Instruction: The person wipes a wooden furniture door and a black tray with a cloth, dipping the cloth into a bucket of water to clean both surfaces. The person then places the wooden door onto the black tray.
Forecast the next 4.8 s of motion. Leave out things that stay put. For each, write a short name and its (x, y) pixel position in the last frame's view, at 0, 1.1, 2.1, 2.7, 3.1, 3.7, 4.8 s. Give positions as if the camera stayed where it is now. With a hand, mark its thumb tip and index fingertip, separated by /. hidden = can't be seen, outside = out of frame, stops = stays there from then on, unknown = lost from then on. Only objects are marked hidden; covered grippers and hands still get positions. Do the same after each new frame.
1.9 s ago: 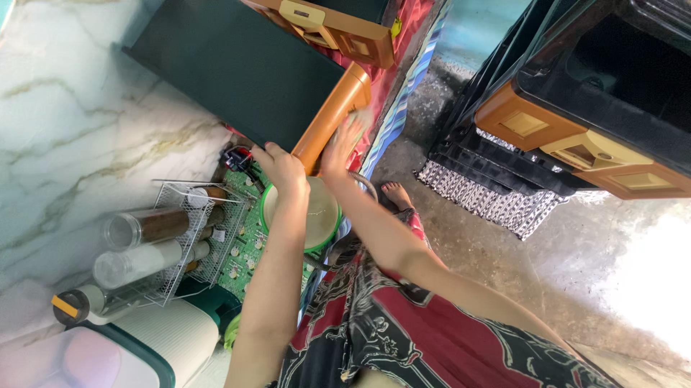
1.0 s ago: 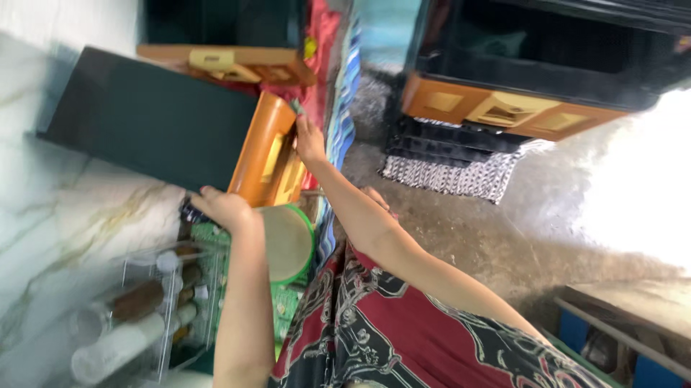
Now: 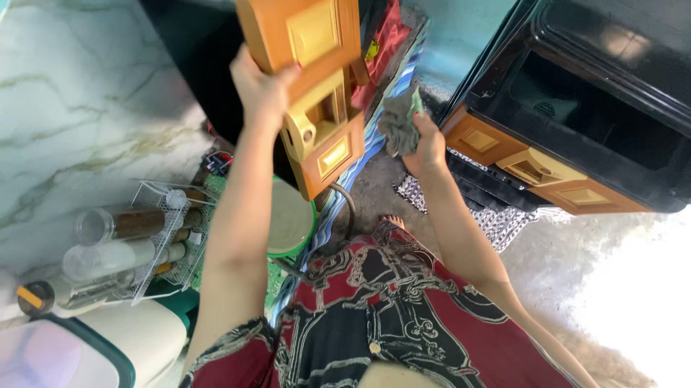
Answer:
black drawer with wood-look brown and yellow front: (292, 97) (336, 41) (279, 119) (300, 106) (299, 91) (310, 78) (315, 82)
green cleaning cloth: (399, 124) (338, 91) (301, 89) (243, 115) (257, 115) (250, 67) (256, 39)
left hand: (297, 63)/(279, 42) (268, 39)/(255, 28) (208, 108)/(204, 94) (208, 107)/(212, 99) (221, 99)/(220, 90) (225, 100)/(220, 92) (227, 97)/(227, 90)
right hand: (417, 112)/(401, 100) (362, 121)/(333, 111) (321, 118)/(312, 104) (247, 143)/(244, 117) (274, 120)/(280, 109) (256, 114)/(255, 105) (263, 112)/(251, 36)

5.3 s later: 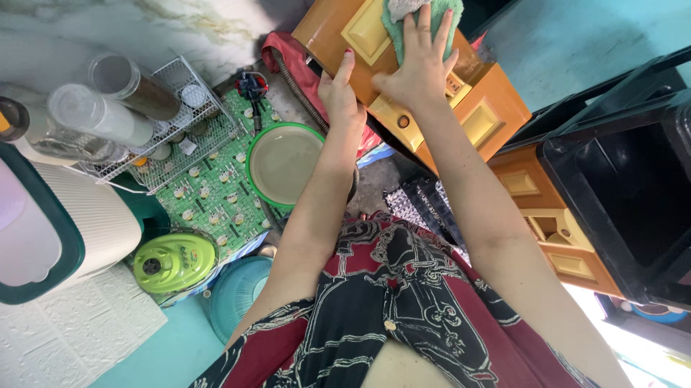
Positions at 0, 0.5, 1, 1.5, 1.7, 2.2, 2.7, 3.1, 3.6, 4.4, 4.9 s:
black drawer with wood-look brown and yellow front: (443, 92) (426, 84) (428, 95) (415, 101) (418, 99) (429, 83) (444, 78) (437, 70) (424, 64) (406, 73) (402, 109)
green cleaning cloth: (421, 22) (374, 67) (389, 87) (367, 100) (348, 41) (373, 25) outside outside outside (420, 102) (411, 25)
left hand: (347, 56)/(344, 48) (323, 65)/(343, 62) (320, 77)/(343, 71) (304, 89)/(328, 71) (306, 89)/(332, 69) (324, 67)/(353, 47) (331, 60)/(350, 46) (318, 48)/(338, 30) (302, 42)/(328, 17) (295, 54)/(316, 30) (293, 70)/(318, 47)
right hand: (386, 83)/(412, 21) (362, 102)/(373, 68) (373, 146)/(380, 112) (351, 145)/(357, 105) (325, 92)/(346, 36) (349, 78)/(362, 29) (390, 15)/outside outside outside (450, 95)/(434, 96) (416, 26)/outside

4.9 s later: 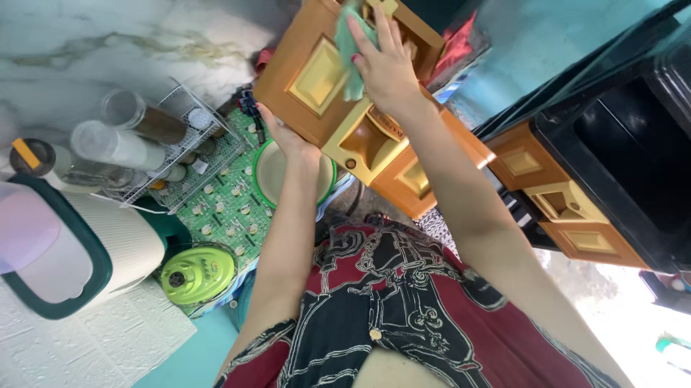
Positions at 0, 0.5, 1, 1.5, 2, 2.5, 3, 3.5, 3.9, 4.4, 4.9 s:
black drawer with wood-look brown and yellow front: (373, 124) (368, 104) (375, 63) (349, 56) (365, 54) (345, 34) (328, 35) (325, 25) (340, 5) (372, 33) (405, 24)
green cleaning cloth: (354, 48) (329, 24) (518, 2) (485, 38) (296, 31) (286, 64) (295, 60) (322, 46) (344, 32) (377, 85) (389, 90)
left hand: (255, 105)/(279, 77) (316, 118)/(346, 108) (325, 30)/(338, 30) (285, 17)/(297, 17) (283, 35)/(315, 31) (260, 44)/(296, 27) (247, 41)/(275, 25) (248, 27)/(274, 22) (210, 32)/outside (262, 34)/outside (289, 44)/(337, 17)
right hand: (360, 48)/(356, 11) (345, 3)/(350, 9) outside (512, 12)/outside (307, 64)/(301, 31) (300, 73)/(288, 57) (326, 79)/(314, 56) (352, 71)/(334, 33) (362, 59)/(356, 26) (385, 86)/(374, 66) (546, 105)/(464, 36)

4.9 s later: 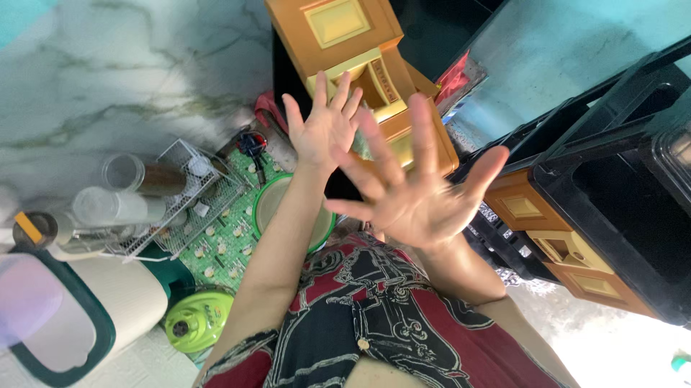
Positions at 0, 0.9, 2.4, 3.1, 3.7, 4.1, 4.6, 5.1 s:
black drawer with wood-look brown and yellow front: (367, 88) (326, 87) (313, 94) (318, 120) (325, 112) (330, 117) (328, 117) (317, 115)
green cleaning cloth: (361, 143) (304, 117) (386, 144) (364, 229) (310, 215) (322, 218) (328, 227) (311, 213)
left hand: (282, 100)/(325, 71) (305, 164)/(309, 149) (309, 141)/(330, 136) (287, 106)/(310, 106) (334, 106)/(346, 110) (352, 102)/(364, 114) (344, 102)/(357, 119) (333, 98)/(355, 109)
right hand: (509, 146)/(417, 96) (309, 148)/(313, 140) (393, 160)/(383, 147) (374, 216)/(365, 205) (328, 222)/(330, 213) (333, 217)/(332, 211) (330, 227)/(329, 224) (311, 214)/(308, 213)

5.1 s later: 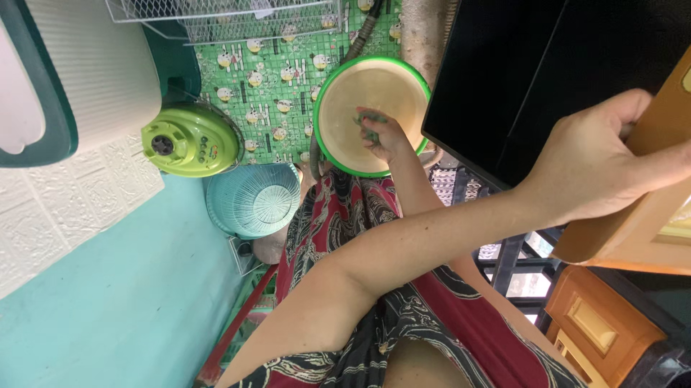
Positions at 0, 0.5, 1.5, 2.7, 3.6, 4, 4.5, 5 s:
black drawer with wood-look brown and yellow front: (588, 97) (616, 128) outside outside outside outside outside outside
green cleaning cloth: (371, 127) (365, 128) outside (669, 121) outside (663, 88) (647, 123) outside
left hand: outside/(658, 162) (685, 137)/(645, 133) (554, 48)/(544, 46) (617, 143)/(631, 125) outside outside (627, 19)/outside (608, 34)/outside
right hand: (365, 120)/(360, 111) (366, 111)/(363, 114) outside (665, 140)/(664, 137) outside (616, 76)/outside (623, 92)/outside outside

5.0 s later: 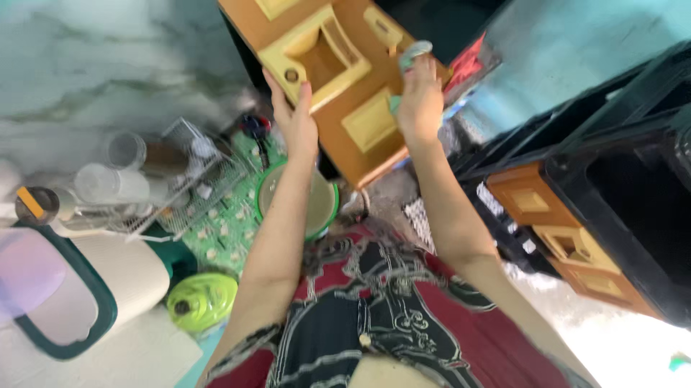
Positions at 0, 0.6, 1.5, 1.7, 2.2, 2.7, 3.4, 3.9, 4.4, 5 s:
black drawer with wood-look brown and yellow front: (324, 67) (350, 69) (317, 69) (326, 71) (328, 62) (327, 64) (324, 62) (326, 67) (330, 60) (335, 63)
green cleaning cloth: (410, 67) (315, 58) (338, 85) (399, 16) (362, 84) (402, 67) (382, 56) (381, 73) (377, 55) (384, 57)
left hand: (305, 88)/(269, 70) (315, 97)/(284, 76) (285, 89)/(265, 69) (289, 85)/(267, 63) (291, 71)/(268, 48) (300, 59)/(273, 48) (298, 60)/(274, 49) (295, 62)/(271, 48) (303, 62)/(278, 47) (301, 56)/(277, 43)
right hand: (407, 71)/(413, 54) (292, 94)/(327, 53) (356, 50)/(347, 50) (388, 28)/(386, 19) (351, 126)/(364, 101) (426, 59)/(415, 49) (358, 102)/(370, 65) (365, 105)/(371, 87) (366, 136)/(348, 99) (375, 92)/(369, 82)

